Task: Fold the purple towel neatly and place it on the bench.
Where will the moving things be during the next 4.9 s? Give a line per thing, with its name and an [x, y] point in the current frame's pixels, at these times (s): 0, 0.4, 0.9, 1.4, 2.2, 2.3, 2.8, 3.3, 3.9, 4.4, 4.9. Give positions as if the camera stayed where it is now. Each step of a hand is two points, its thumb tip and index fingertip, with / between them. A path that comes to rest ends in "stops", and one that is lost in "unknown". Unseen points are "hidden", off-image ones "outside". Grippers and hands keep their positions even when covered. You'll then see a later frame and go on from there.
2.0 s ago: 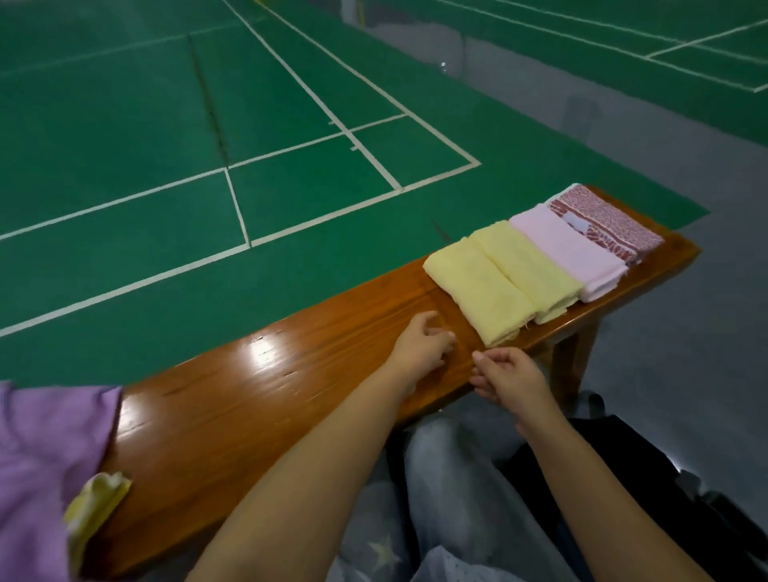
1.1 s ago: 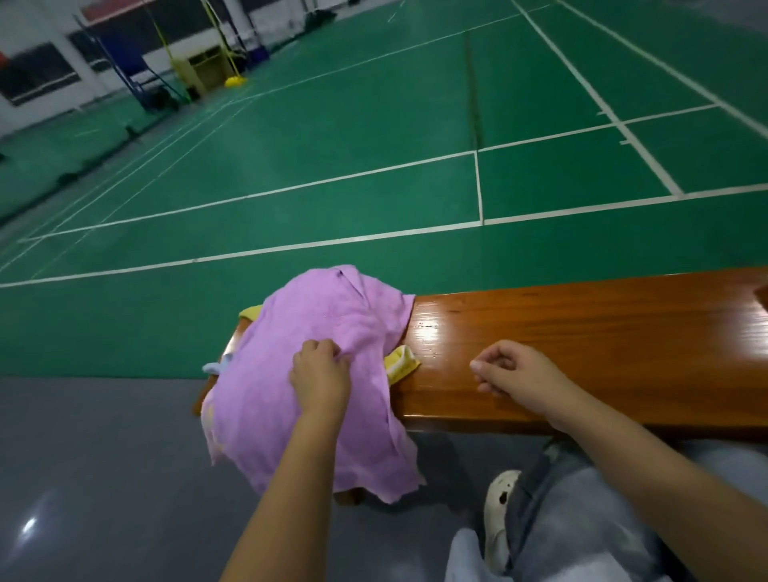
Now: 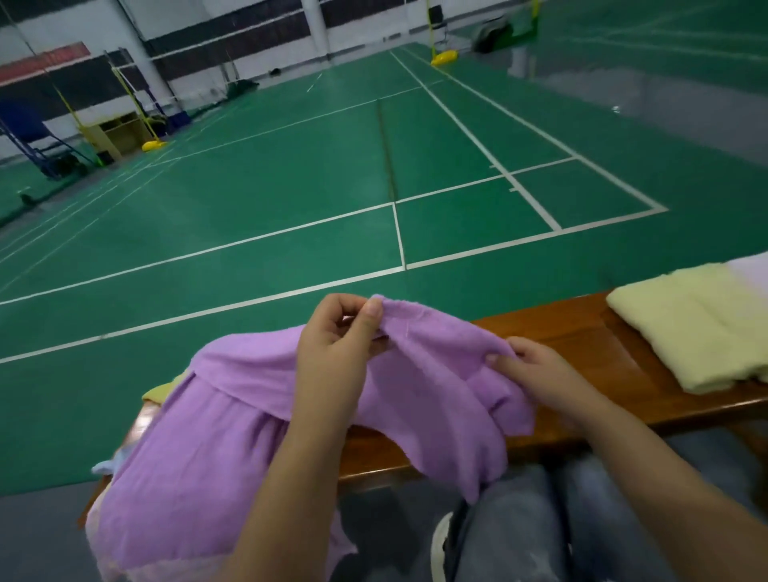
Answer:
purple towel: [402, 378] [492, 378] [464, 395] [464, 404] [470, 422] [471, 421] [507, 424] [535, 432] [536, 425] [571, 403] [534, 404]
left hand: [374, 301]/[377, 315] [455, 390]/[441, 367] [515, 453]/[518, 442] [446, 415]/[431, 384] [380, 351]/[364, 354] [382, 353]/[375, 355] [482, 355]/[479, 371] [514, 371]/[513, 340] [512, 373]/[511, 327] [493, 392]/[504, 380] [410, 369]/[418, 367]
right hand: [485, 361]/[484, 368] [619, 297]/[619, 311] [544, 317]/[537, 311] [508, 393]/[511, 365] [576, 361]/[583, 374] [579, 350]/[582, 354] [517, 342]/[514, 347] [521, 353]/[506, 362] [546, 345]/[529, 353] [630, 284]/[607, 296] [654, 294]/[637, 307]

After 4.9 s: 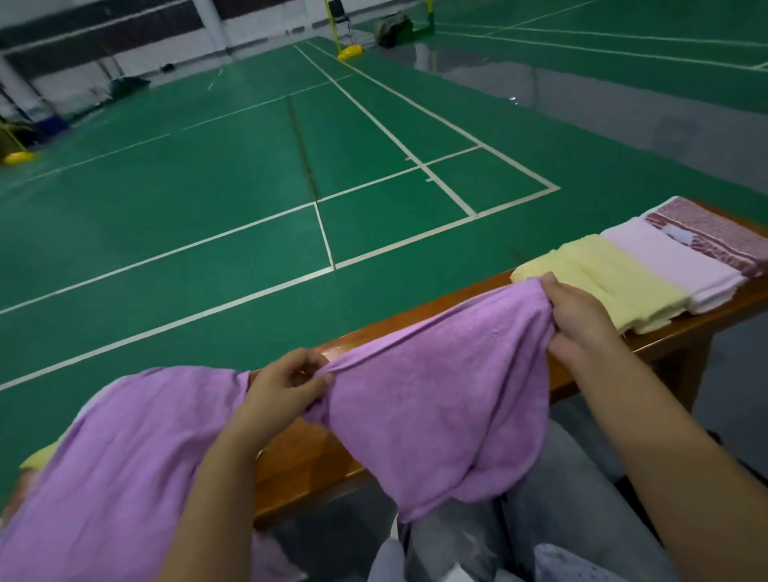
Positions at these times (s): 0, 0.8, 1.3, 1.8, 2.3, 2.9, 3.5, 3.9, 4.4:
purple towel: [446, 396] [449, 422] [436, 436] [443, 391] [456, 343] [455, 316] [437, 313] [389, 272] [389, 297]
left hand: [325, 381]/[331, 379] [347, 420]/[362, 408] [357, 413]/[357, 407] [297, 387]/[306, 386] [283, 370]/[285, 363] [272, 326]/[266, 321] [247, 308]/[235, 316] [182, 260]/[160, 212] [153, 261]/[154, 278]
right hand: [540, 272]/[527, 286] [517, 307]/[510, 319] [461, 352]/[462, 361] [526, 256]/[516, 264] [545, 133]/[524, 150] [577, 63]/[550, 83] [576, 84]/[551, 104] [579, 43]/[554, 64] [553, 120]/[537, 137]

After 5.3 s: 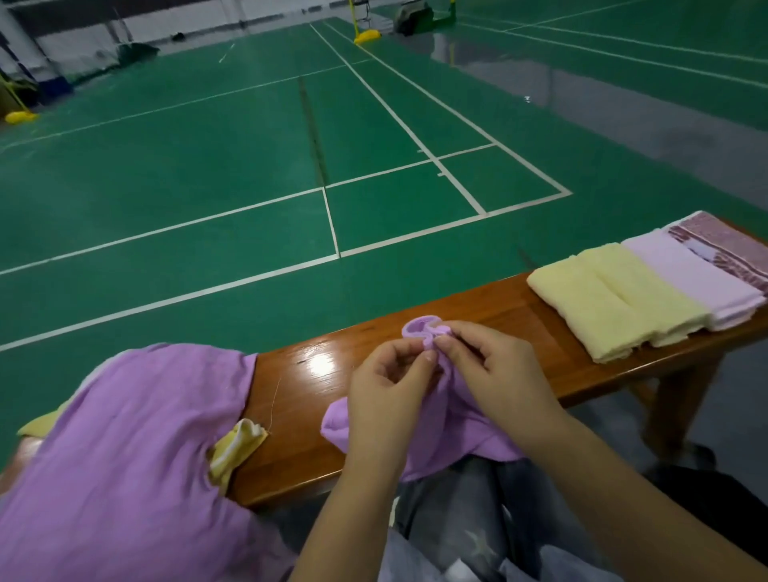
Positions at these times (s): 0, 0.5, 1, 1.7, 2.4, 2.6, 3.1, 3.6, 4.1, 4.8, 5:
purple towel: [438, 414] [446, 408] [443, 367] [442, 330] [436, 240] [443, 337] [458, 430] [446, 396] [441, 391] [435, 388] [440, 393]
left hand: [430, 351]/[435, 343] [431, 363]/[444, 335] [401, 356]/[396, 313] [322, 265]/[328, 252] [350, 236]/[350, 218] [387, 372]/[392, 360] [408, 473]/[419, 462] [393, 349]/[394, 356] [377, 341]/[375, 354] [407, 455]/[407, 400] [400, 442]/[406, 410]
right hand: [440, 337]/[423, 326] [440, 333]/[429, 314] [481, 261]/[446, 254] [529, 205]/[501, 199] [557, 171]/[524, 161] [521, 316]/[503, 306] [525, 437]/[520, 444] [485, 326]/[482, 328] [467, 325]/[475, 324] [500, 433]/[471, 399] [501, 429]/[481, 411]

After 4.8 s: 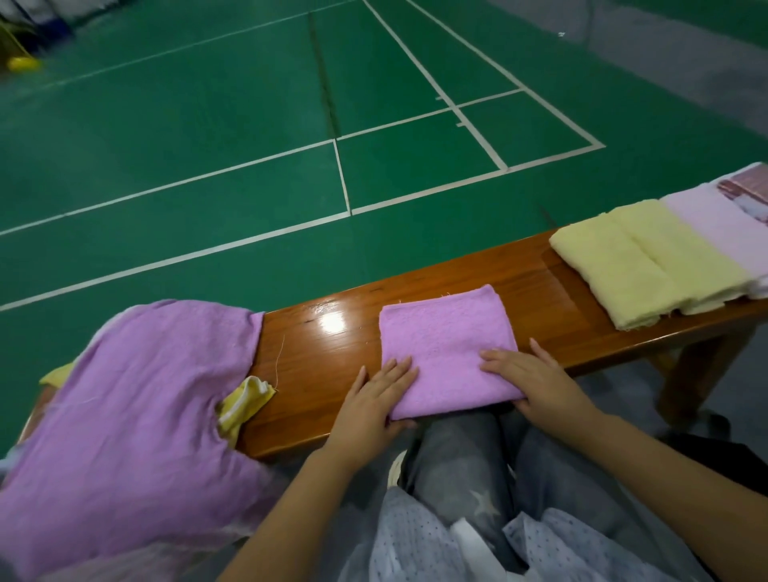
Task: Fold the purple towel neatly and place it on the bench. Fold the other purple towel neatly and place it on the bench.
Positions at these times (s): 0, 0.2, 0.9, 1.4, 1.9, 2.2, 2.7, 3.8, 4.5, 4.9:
purple towel: [446, 352] [451, 357] [451, 368] [445, 371] [429, 371] [437, 371] [474, 360] [639, 260] [627, 259] [627, 259]
left hand: [415, 417]/[417, 363] [408, 405]/[415, 374] [391, 343]/[382, 352] [392, 323]/[376, 334] [402, 377]/[394, 382] [436, 363]/[423, 369] [475, 341]/[458, 336] [641, 262]/[593, 246] [399, 344]/[383, 332] [176, 401]/[153, 389]
right hand: [512, 398]/[484, 364] [514, 395]/[494, 376] [490, 339]/[505, 346] [487, 353]/[497, 364] [476, 361]/[498, 347] [462, 374]/[476, 355] [501, 370]/[509, 359] [685, 267]/[716, 254] [447, 310]/[445, 303] [278, 393]/[274, 387]

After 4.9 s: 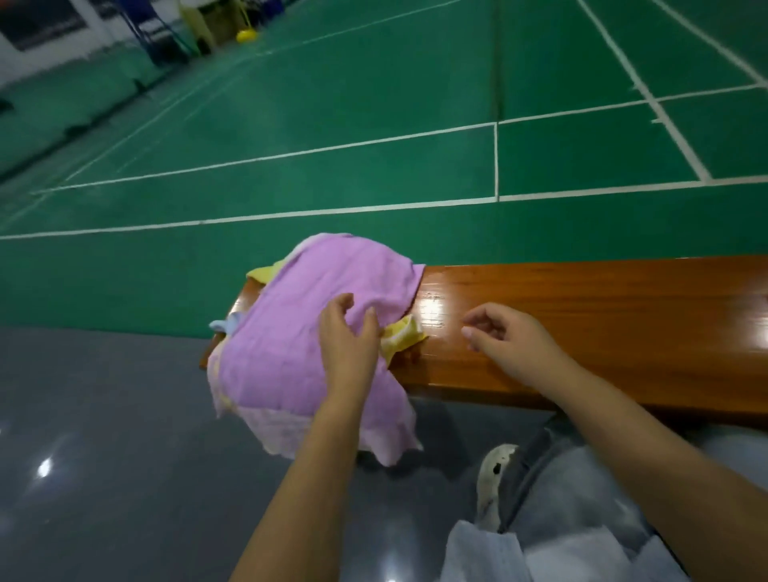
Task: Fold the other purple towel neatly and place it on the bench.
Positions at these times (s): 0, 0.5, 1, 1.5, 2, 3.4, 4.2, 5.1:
purple towel: [314, 330] [325, 327] [516, 304] [643, 341] [620, 340] [675, 344] [587, 343] [590, 346]
left hand: [370, 309]/[354, 295] [306, 312]/[309, 323] [512, 232]/[507, 245] [572, 359]/[563, 330] [577, 357]/[569, 368] [642, 251]/[612, 215] [521, 327]/[518, 329] [488, 329]/[482, 324]
right hand: [460, 328]/[458, 322] [461, 329]/[460, 322] [520, 305]/[519, 291] outside [730, 381]/[730, 355] outside [647, 340]/[649, 333] [657, 351]/[639, 337]

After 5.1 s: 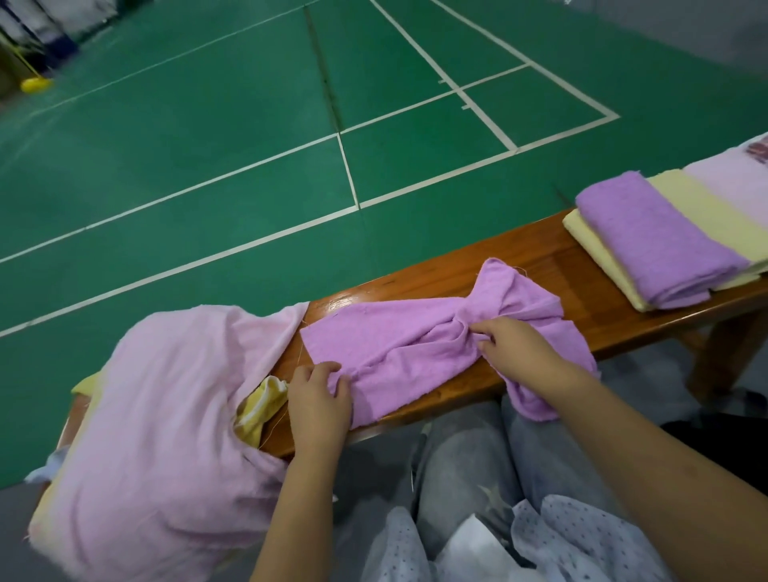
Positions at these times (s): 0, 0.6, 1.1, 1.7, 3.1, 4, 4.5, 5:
purple towel: [438, 346] [446, 342] [474, 329] [474, 326] [478, 317] [508, 350] [491, 334] [422, 195]
left hand: [340, 368]/[335, 363] [374, 348]/[370, 355] [477, 339]/[467, 351] [484, 340]/[479, 344] [487, 339]/[493, 345] [479, 296]/[475, 307] [367, 256]/[367, 263] [222, 188]/[199, 159]
right hand: [482, 336]/[469, 325] [495, 322]/[498, 322] [490, 326]/[491, 323] [494, 328]/[490, 315] [495, 340]/[474, 312] [605, 356]/[589, 355] [620, 275]/[603, 278] [623, 94]/[617, 64]

